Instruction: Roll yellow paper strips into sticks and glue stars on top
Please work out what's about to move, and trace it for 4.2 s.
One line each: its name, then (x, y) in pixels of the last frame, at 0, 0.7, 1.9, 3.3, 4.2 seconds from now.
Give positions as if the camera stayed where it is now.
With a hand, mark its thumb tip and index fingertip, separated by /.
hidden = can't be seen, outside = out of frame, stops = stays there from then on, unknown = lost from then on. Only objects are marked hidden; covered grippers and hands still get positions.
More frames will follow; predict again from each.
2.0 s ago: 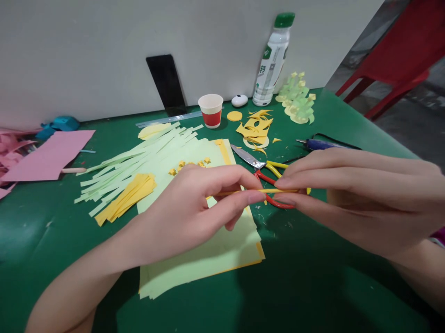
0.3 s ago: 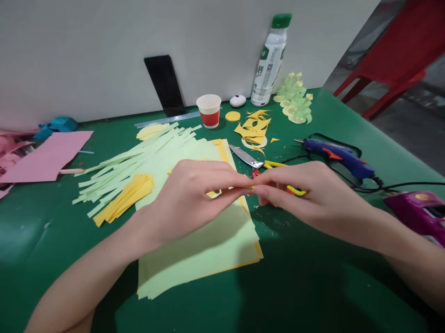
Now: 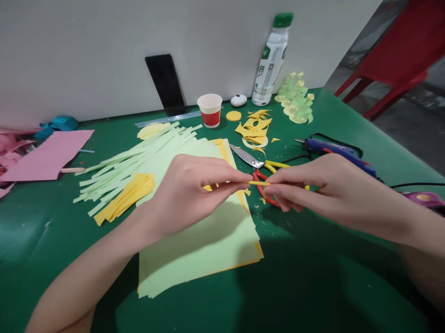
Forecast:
rolled yellow paper stick: (257, 183) (252, 193) (253, 194) (269, 203) (271, 196)
left hand: (245, 183)/(254, 188) (251, 198)/(268, 193) (255, 196)/(257, 205) (260, 202)/(267, 204) (248, 206)/(259, 202)
right hand: (264, 188)/(277, 208) (261, 179)/(259, 190) (279, 186)/(284, 208) (295, 159)/(292, 171) (265, 196)/(264, 208)

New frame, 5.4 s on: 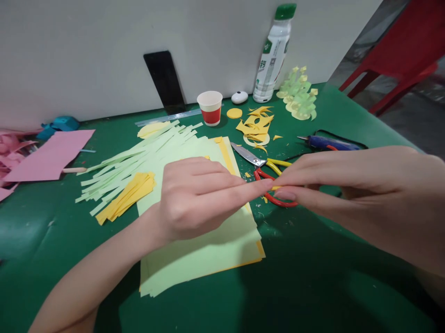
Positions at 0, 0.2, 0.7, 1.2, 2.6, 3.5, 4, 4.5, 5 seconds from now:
rolled yellow paper stick: (274, 189) (273, 186) (269, 186) (253, 176) (209, 204) (210, 223) (224, 217) stops
left hand: (244, 186)/(265, 193) (249, 188)/(265, 187) (258, 189)/(265, 189) (244, 178)/(247, 185) (161, 192)/(163, 195) (214, 214)/(221, 225) (216, 226)/(224, 235) stops
right hand: (273, 184)/(277, 201) (283, 179)/(283, 193) (272, 189)/(268, 194) (271, 176)/(280, 186) (220, 197)/(223, 200) (216, 219)/(223, 219) (227, 213)/(226, 215) (229, 213)/(229, 217) (232, 213)/(232, 219)

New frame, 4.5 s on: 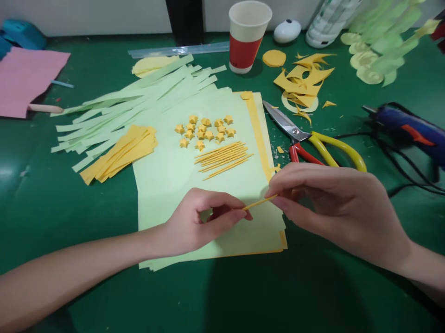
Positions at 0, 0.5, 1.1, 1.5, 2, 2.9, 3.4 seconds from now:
blue hot glue gun: (413, 132) (413, 132) (413, 132) (413, 132) (413, 132) (423, 133) outside
right hand: (269, 198)/(267, 203) (271, 198)/(271, 207) (278, 195)/(271, 205) (273, 197)/(271, 207) (277, 188)/(268, 200) (412, 144)/(416, 138) outside

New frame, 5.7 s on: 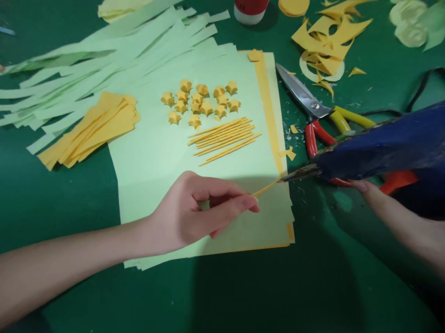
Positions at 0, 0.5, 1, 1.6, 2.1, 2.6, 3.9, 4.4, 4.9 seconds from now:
rolled yellow paper stick: (259, 192) (259, 192) (259, 191) (257, 191) (258, 203) (215, 209) hidden hidden hidden
blue hot glue gun: hidden hidden (426, 111) (363, 118) (405, 103) stops
left hand: (248, 204)/(259, 221) (247, 203)/(257, 220) (246, 201)/(254, 218) (249, 198)/(253, 216) (251, 213)/(258, 229) (202, 224)/(215, 235) unknown

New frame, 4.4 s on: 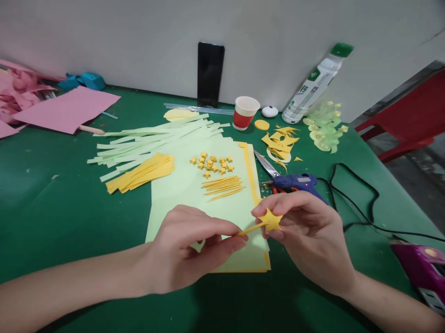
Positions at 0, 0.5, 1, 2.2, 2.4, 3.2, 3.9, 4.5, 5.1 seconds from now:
rolled yellow paper stick: (247, 231) (246, 232) (245, 231) (245, 227) (245, 228) (244, 224) (242, 224) (264, 278) (274, 283)
yellow paper star: (270, 220) (269, 221) (267, 218) (264, 213) (264, 215) (263, 212) (262, 211) (245, 221) (233, 235)
left hand: (243, 238)/(240, 243) (242, 238)/(239, 245) (243, 235)/(241, 243) (241, 235)/(239, 240) (241, 233)/(239, 237) (238, 230)/(238, 237) (241, 232)/(239, 238) (235, 227)/(251, 197) (235, 242)/(242, 233)
right hand: (260, 226)/(276, 215) (261, 227)/(277, 216) (258, 226)/(269, 213) (259, 223)/(267, 208) (260, 224)/(268, 209) (260, 218)/(266, 207) (260, 221)/(267, 207) (247, 221)/(241, 215) (235, 226)/(228, 230)

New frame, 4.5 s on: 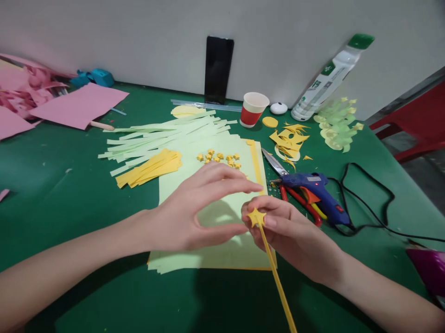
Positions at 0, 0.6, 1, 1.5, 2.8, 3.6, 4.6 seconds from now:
rolled yellow paper stick: (276, 276) (287, 281) (218, 140) (219, 142) (194, 209) stops
yellow paper star: (257, 217) (243, 231) (198, 138) (202, 140) (171, 199) stops
left hand: (245, 224)/(262, 193) (245, 239)/(253, 229) (203, 141)/(198, 138) (209, 145)/(202, 142) (167, 187)/(169, 180) (208, 180)/(205, 185) (263, 231)/(267, 242)
right hand: (258, 218)/(251, 212) (245, 222)/(236, 227) (234, 225)/(232, 233) (235, 224)/(236, 232) (241, 214)/(237, 221) (211, 186)/(213, 176) (298, 214)/(299, 219)

